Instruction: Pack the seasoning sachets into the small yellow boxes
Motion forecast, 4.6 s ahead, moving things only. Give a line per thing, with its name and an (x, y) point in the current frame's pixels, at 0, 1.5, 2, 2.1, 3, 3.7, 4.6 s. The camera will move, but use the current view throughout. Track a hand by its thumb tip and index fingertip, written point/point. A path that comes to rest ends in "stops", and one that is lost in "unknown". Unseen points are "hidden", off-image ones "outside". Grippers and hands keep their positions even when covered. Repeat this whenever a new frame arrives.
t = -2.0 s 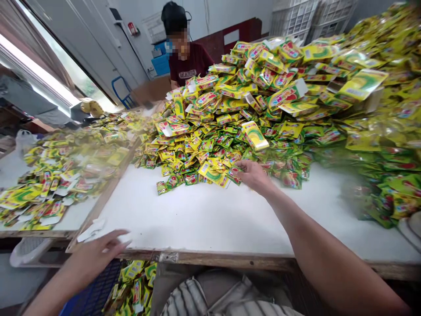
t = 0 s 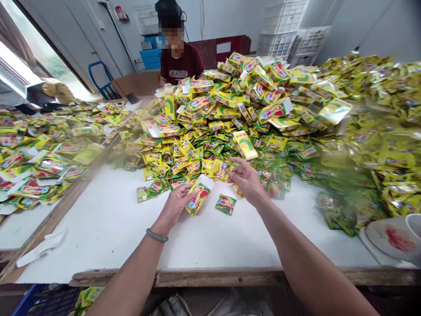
small yellow box: (198, 196) (196, 198) (192, 198) (192, 198) (201, 206) (199, 203) (195, 194)
green seasoning sachet: (226, 205) (226, 205) (222, 212) (221, 215) (214, 189) (209, 187) hidden
yellow seasoning sachet: (224, 171) (209, 182) (203, 181) (203, 181) (203, 188) hidden hidden
left hand: (200, 191)/(198, 186) (198, 193)/(195, 185) (196, 192)/(191, 185) (196, 191)/(191, 185) (207, 198)/(204, 190) (205, 195)/(203, 184) (194, 182)/(189, 177)
right hand: (226, 171)/(226, 161) (218, 189)/(223, 186) (222, 210)/(224, 205) (224, 211)/(222, 208) (211, 192)/(211, 179) (211, 191)/(208, 188) (207, 184)/(208, 180)

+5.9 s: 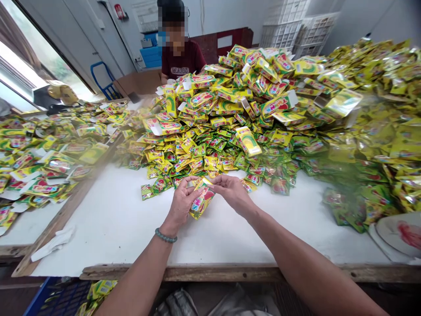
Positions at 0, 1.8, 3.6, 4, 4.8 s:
bunch of yellow and green sachets: hidden (206, 197) (204, 188) (204, 190) (202, 198)

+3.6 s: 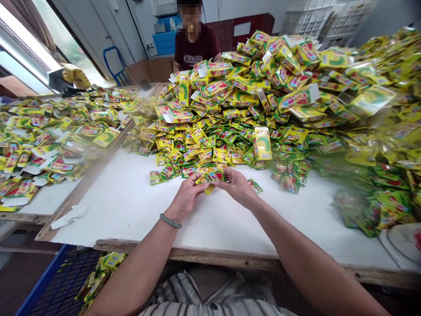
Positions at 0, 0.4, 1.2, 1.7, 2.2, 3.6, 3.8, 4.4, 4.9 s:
small yellow box: (262, 144) (262, 144) (262, 144) (268, 142) hidden (214, 187) (211, 187) (208, 183) (210, 190)
bunch of yellow and green sachets: (212, 178) (212, 181) (209, 187) (208, 173) (209, 176) (220, 171) hidden hidden hidden
left hand: (213, 183)/(207, 176) (212, 186)/(207, 180) (214, 180)/(208, 183) (212, 175)/(207, 177) (211, 173)/(210, 171) (217, 185)/(214, 176) (218, 185)/(214, 177) (212, 178)/(207, 172) (214, 182)/(208, 174)

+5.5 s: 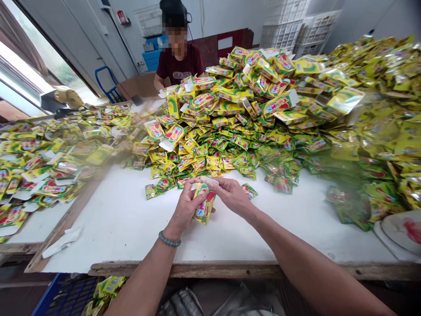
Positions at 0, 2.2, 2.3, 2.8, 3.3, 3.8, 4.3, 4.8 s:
right hand: (207, 182)/(205, 190) (212, 194)/(213, 181) (213, 196)/(215, 183) (221, 198)/(224, 190) (219, 190)/(213, 186) (214, 197)/(216, 186) (211, 186)/(214, 187) (208, 187)/(211, 186)

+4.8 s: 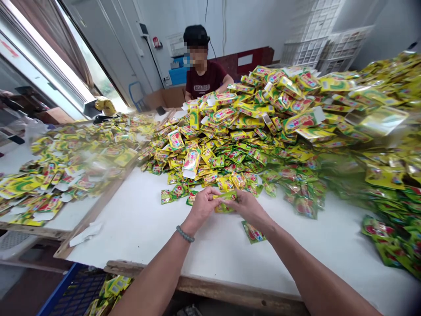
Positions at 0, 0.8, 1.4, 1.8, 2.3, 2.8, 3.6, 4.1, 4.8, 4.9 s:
small yellow box: (191, 163) (211, 199) (213, 189) (218, 211) (218, 213) (220, 215) (216, 207) stops
bunch of yellow and green sachets: (224, 203) (238, 194) (224, 206) (234, 192) (233, 194) (232, 200) hidden hidden hidden hidden
right hand: (222, 199)/(225, 198) (233, 193)/(231, 190) (221, 202)/(224, 199) (236, 190)/(236, 189) (235, 196)/(234, 194) (229, 190)/(236, 190) (228, 189)/(232, 197) (224, 193)/(223, 190) (223, 194)/(225, 199) (224, 194)/(222, 194)

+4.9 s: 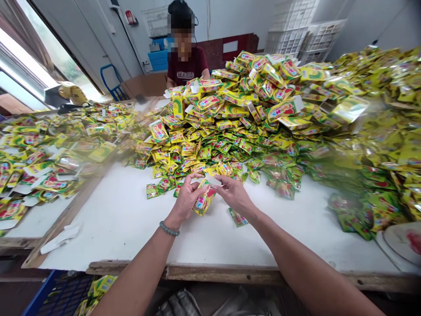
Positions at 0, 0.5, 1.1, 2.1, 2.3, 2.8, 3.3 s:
small yellow box: (204, 198) (205, 201) (200, 197) outside hidden hidden hidden
light green seasoning sachet: hidden hidden (239, 194) (233, 196) (226, 208) (225, 212) (212, 193)
left hand: (210, 186)/(201, 178) (210, 186)/(199, 179) (203, 181)/(193, 177) (115, 262)/(119, 249) (171, 220)/(170, 223) (218, 198)/(216, 199) (218, 189)/(208, 196)
right hand: (211, 184)/(210, 184) (210, 185)/(211, 186) (204, 191)/(200, 178) (230, 197)/(233, 189) (223, 200)/(222, 195) (223, 207)/(229, 203) (211, 185)/(222, 193)

